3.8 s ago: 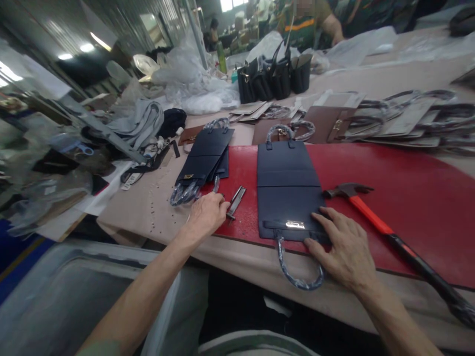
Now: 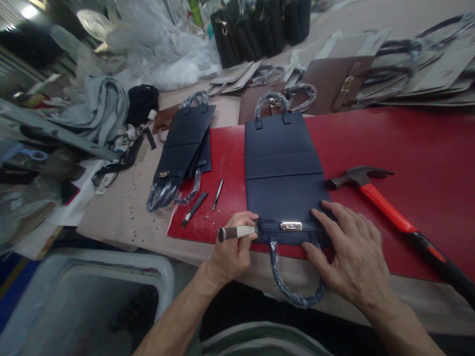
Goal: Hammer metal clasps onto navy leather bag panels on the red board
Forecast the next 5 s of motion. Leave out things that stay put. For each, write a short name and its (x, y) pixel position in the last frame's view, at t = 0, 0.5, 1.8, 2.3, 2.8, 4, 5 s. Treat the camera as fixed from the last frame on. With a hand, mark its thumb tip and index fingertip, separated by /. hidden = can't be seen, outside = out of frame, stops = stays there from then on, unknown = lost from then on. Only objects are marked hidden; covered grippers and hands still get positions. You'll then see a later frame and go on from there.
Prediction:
claw hammer with orange and black handle: (407, 229) (407, 229) (407, 229) (415, 250) hidden (448, 260) (407, 242)
silver two-pronged punch: (238, 232) (237, 236) (250, 217) (253, 214) (261, 211) (259, 215) (202, 219)
left hand: (251, 232)/(256, 228) (251, 233)/(257, 231) (254, 228)/(262, 224) (256, 227)/(262, 226) (258, 229)/(264, 228) (258, 229)/(265, 226) (220, 224)/(222, 217)
right hand: (308, 237)/(314, 212) (308, 238)/(313, 211) (378, 233)/(378, 216) (396, 242)/(398, 242) outside (425, 247)/(444, 283) (297, 236)/(302, 206)

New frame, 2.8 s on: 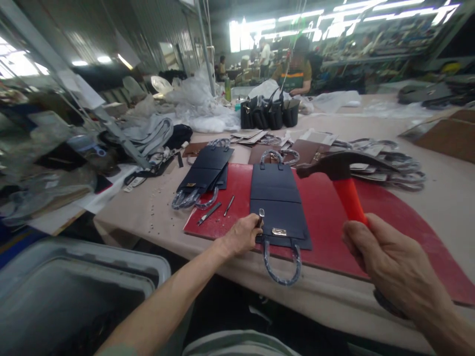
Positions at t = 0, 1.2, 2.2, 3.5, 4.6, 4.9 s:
claw hammer with orange and black handle: (359, 222) (350, 241) (342, 244) stops
silver two-pronged punch: (261, 218) (260, 221) (221, 217) (241, 219) (245, 225) (247, 222)
left hand: (258, 230)/(262, 229) (258, 230)/(262, 228) (233, 222)/(234, 219) (250, 225)/(252, 223) (253, 229)/(256, 226) (254, 227)/(257, 225)
right hand: (338, 225)/(346, 243) (341, 235)/(352, 256) (283, 241)/(287, 222) stops

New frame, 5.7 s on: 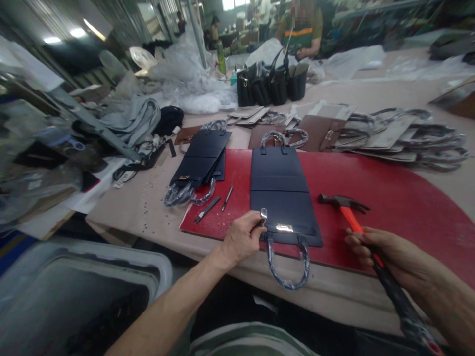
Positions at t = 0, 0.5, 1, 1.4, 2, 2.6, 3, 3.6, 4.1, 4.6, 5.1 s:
claw hammer with orange and black handle: (366, 244) (342, 232) (355, 223) (353, 233) (369, 246) stops
silver two-pronged punch: (263, 218) (262, 220) (265, 217) (262, 219) (247, 218) (250, 213) (283, 211) (276, 211) (282, 216) (283, 210) (283, 214)
left hand: (260, 229)/(266, 226) (260, 229)/(265, 228) (261, 228)/(266, 229) (260, 228)/(266, 226) (255, 226)/(259, 223) (265, 223)/(266, 219) (297, 224)/(298, 219) (294, 224)/(293, 222) (297, 229)/(298, 226) (293, 227)/(297, 224) (293, 230)/(299, 227)
right hand: (349, 228)/(352, 239) (342, 241)/(353, 253) (345, 233)/(355, 251) (342, 227)/(351, 244) (317, 241)/(318, 230) (315, 246)/(322, 245) (308, 238)/(301, 243) (311, 243)/(303, 246) (308, 243)/(301, 244) (304, 250)/(312, 223) (301, 251)/(310, 224)

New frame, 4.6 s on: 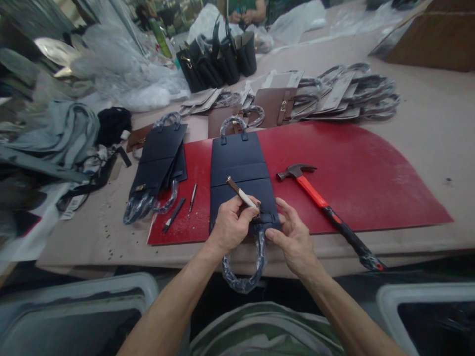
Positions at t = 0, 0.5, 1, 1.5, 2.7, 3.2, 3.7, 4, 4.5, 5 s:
claw hammer with orange and black handle: (325, 207) (325, 207) (325, 207) (325, 207) (403, 213) (369, 237) (341, 207) (334, 200) (336, 209) (336, 209)
silver two-pronged punch: (243, 195) (243, 199) (251, 200) (265, 209) (270, 208) (267, 209) (270, 208) (269, 207) (222, 189) (194, 193)
left hand: (255, 209)/(259, 204) (254, 213)/(260, 208) (259, 214)/(263, 212) (264, 221)/(267, 220) (267, 223)/(270, 223) (266, 222)/(269, 223) (267, 223)/(268, 225) (267, 222)/(268, 223) (236, 198)/(240, 198) (192, 206)/(189, 207)
right hand: (265, 230)/(274, 199) (264, 231)/(273, 200) (268, 231)/(273, 207) (310, 220)/(306, 211) (385, 228)/(399, 250) (386, 263)/(408, 275) unknown

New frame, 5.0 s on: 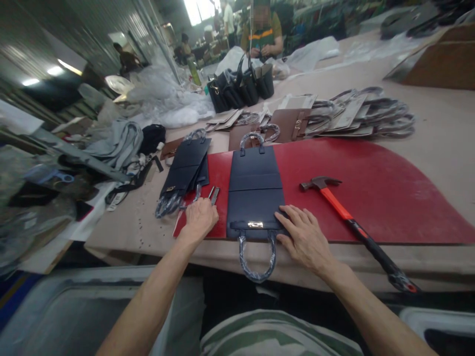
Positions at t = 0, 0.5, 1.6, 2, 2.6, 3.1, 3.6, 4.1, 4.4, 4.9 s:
dark flat chisel punch: (196, 212) (196, 212) (196, 212) (196, 212) (196, 212) (197, 208) (198, 216) (243, 210) (248, 216) (250, 217)
left hand: (213, 207)/(210, 208) (235, 230)/(240, 231) (237, 237)/(246, 231) (243, 235)/(250, 227) (193, 213)/(193, 213) (191, 215)/(189, 219) (201, 219)/(200, 218) (250, 216)/(248, 211) (253, 220)/(255, 216) (255, 221)/(257, 217)
right hand: (281, 232)/(276, 215) (279, 227)/(268, 223) (289, 236)/(279, 224) (290, 232)/(280, 220) stops

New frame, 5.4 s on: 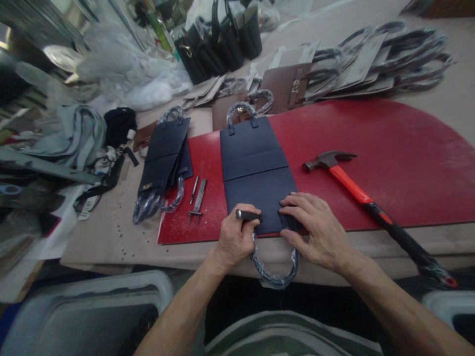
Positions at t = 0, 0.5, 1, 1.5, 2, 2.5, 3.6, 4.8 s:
claw hammer with orange and black handle: (367, 202) (367, 202) (372, 207) (349, 234) (379, 197) (360, 198) stops
dark flat chisel punch: (249, 216) (254, 212) (262, 208) (262, 207) (257, 209) (254, 214) (252, 215) (262, 207)
left hand: (255, 218)/(258, 215) (259, 218)/(263, 215) (260, 219)/(263, 218) (260, 219)/(264, 217) (259, 219)/(262, 218) (259, 220)/(262, 218) (259, 217)/(262, 213) (265, 215)/(270, 213)
right hand: (283, 229)/(280, 214) (308, 219)/(305, 203) (354, 211)/(359, 210) (371, 257)/(398, 266) (359, 207)/(382, 228) (301, 209)/(301, 194) (281, 220)/(279, 200) (351, 198)/(356, 192)

